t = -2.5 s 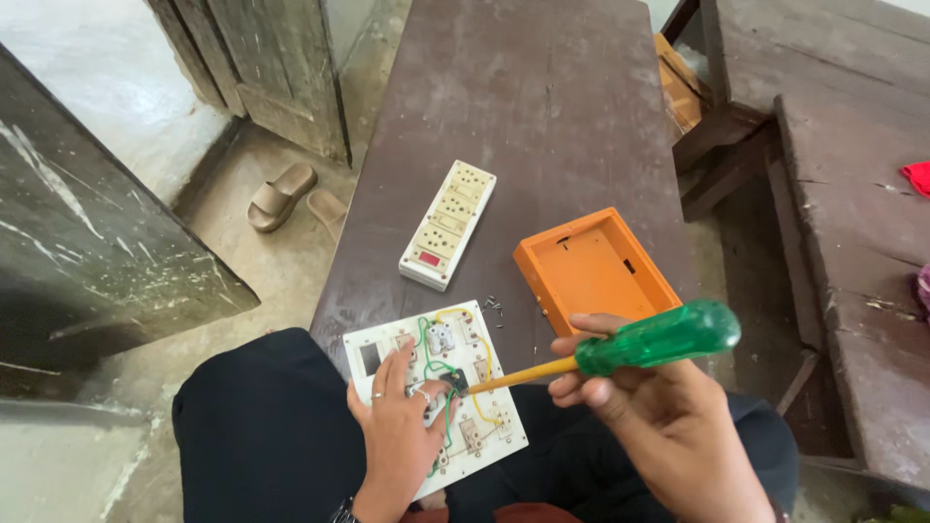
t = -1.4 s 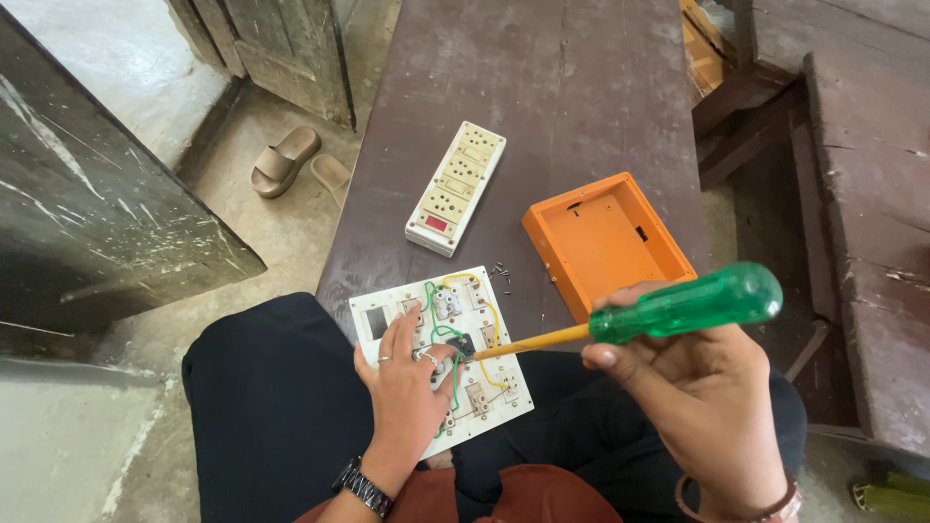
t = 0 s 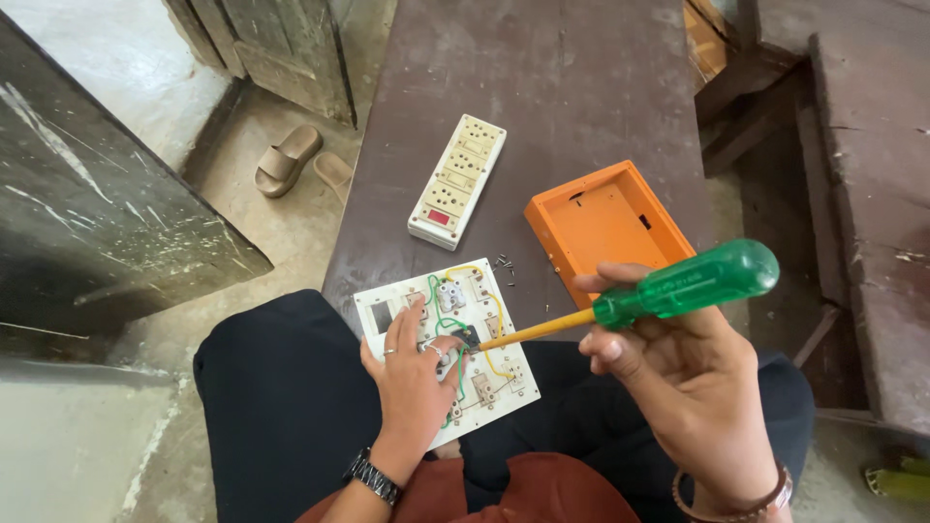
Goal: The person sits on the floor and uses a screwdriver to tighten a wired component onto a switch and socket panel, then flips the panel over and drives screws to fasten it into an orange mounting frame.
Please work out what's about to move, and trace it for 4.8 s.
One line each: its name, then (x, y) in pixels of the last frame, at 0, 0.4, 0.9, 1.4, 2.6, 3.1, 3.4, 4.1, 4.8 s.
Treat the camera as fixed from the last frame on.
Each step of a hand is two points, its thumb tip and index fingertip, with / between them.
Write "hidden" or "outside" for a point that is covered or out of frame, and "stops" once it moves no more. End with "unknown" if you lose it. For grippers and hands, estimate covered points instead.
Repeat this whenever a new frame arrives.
green-handled screwdriver with yellow shaft: (589, 315) (575, 317) (567, 330) (572, 329) (580, 325) (563, 328) (566, 328) (561, 327) (556, 325)
right hand: (606, 345)/(615, 277) (585, 333)/(608, 276) (558, 349)/(582, 297) (580, 353)/(598, 289) (584, 348)/(596, 280) (584, 352)/(592, 295) (586, 359)/(593, 291) (583, 355)/(585, 286) (587, 350)/(581, 288)

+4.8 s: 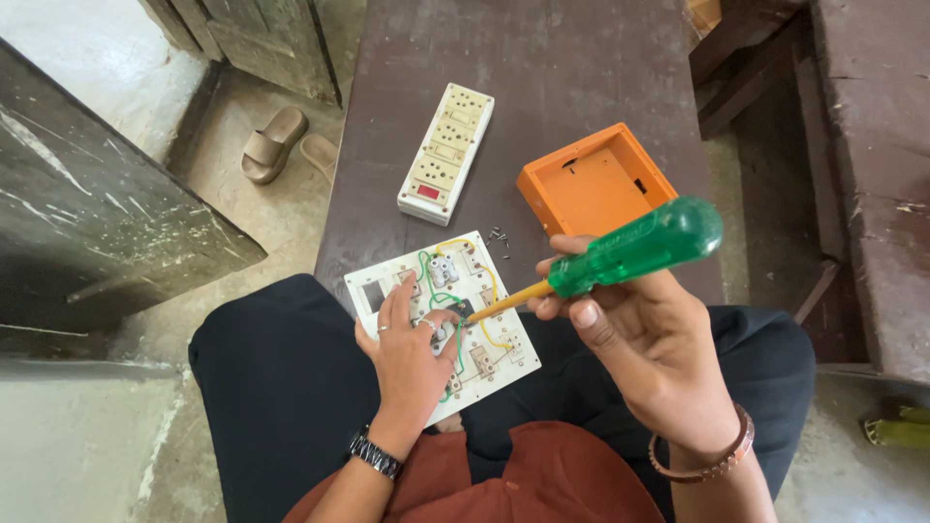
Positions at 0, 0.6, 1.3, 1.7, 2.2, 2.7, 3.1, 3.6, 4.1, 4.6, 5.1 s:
green-handled screwdriver with yellow shaft: (545, 288) (551, 293) (553, 291) (550, 285) (559, 292) (575, 330) (573, 314) (575, 319) (581, 304) (688, 296) (632, 245)
right hand: (577, 310)/(569, 249) (557, 308)/(592, 247) (563, 298)/(598, 244) (574, 309)/(572, 243) (570, 299)/(600, 260) (599, 345)/(596, 307) (581, 311)/(611, 290) (584, 334)/(603, 274) (595, 312)/(609, 274) (726, 212)/(738, 211) (630, 226)/(644, 201)

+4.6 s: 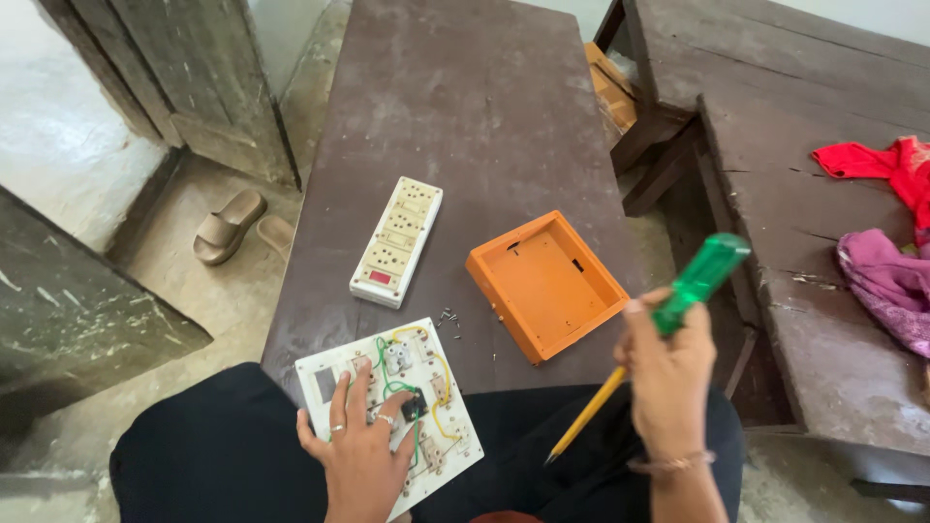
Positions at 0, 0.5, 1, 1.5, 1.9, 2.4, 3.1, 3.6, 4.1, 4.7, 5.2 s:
green-handled screwdriver with yellow shaft: (622, 372) (574, 320) (543, 375) (545, 376) (545, 368) stops
left hand: (415, 430)/(406, 403) (414, 430)/(408, 422) (413, 438)/(390, 417) (409, 435)/(387, 414) (413, 435)/(391, 420) (417, 434)/(397, 418) (409, 430)/(393, 413) (401, 432)/(393, 411) stops
right hand: (639, 302)/(649, 300) (566, 308)/(578, 283) (543, 345)/(557, 322) (540, 339)/(554, 320) (462, 361)/(460, 351) (461, 355)/(462, 348) (426, 416)/(424, 398) (424, 415)/(424, 390) (426, 413)/(425, 390) (426, 408)/(424, 393) (428, 411)/(430, 401)

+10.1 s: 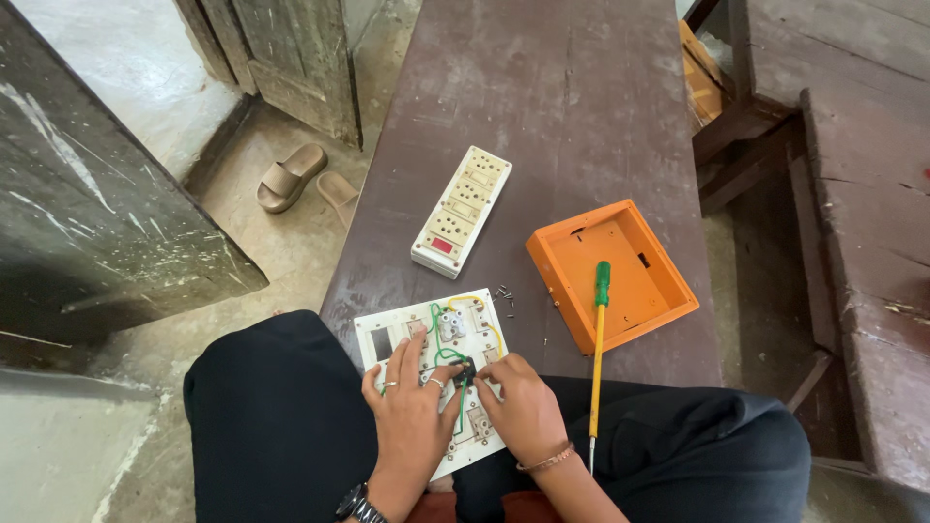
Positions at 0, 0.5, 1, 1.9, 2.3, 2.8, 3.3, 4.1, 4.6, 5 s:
small metal screw: (545, 341) (545, 341) (545, 341) (545, 341) (550, 344) (543, 331) (475, 360) stops
right hand: (474, 384)/(484, 380) (478, 387)/(484, 377) (478, 386)/(482, 382) (474, 378)/(485, 381) (554, 340)/(557, 335) (546, 330)/(544, 321) (477, 376)/(478, 353) (471, 376)/(483, 351) (471, 379)/(481, 349) (473, 375)/(482, 357)

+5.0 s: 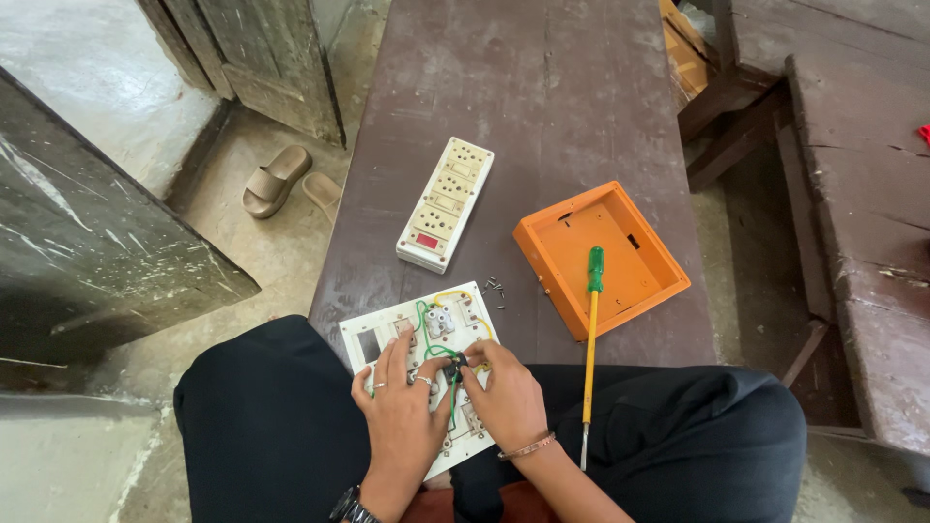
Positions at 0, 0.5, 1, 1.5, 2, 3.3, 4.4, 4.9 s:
green-handled screwdriver with yellow shaft: (590, 350) (590, 350) (590, 350) (590, 350) (590, 350) (584, 348) (619, 354) (612, 365)
right hand: (463, 371)/(470, 353) (462, 373)/(467, 366) (462, 369)/(469, 369) (464, 362)/(467, 365) (461, 371)/(465, 368) (584, 274)/(619, 276) (654, 350)/(685, 326) (635, 365)/(677, 347)

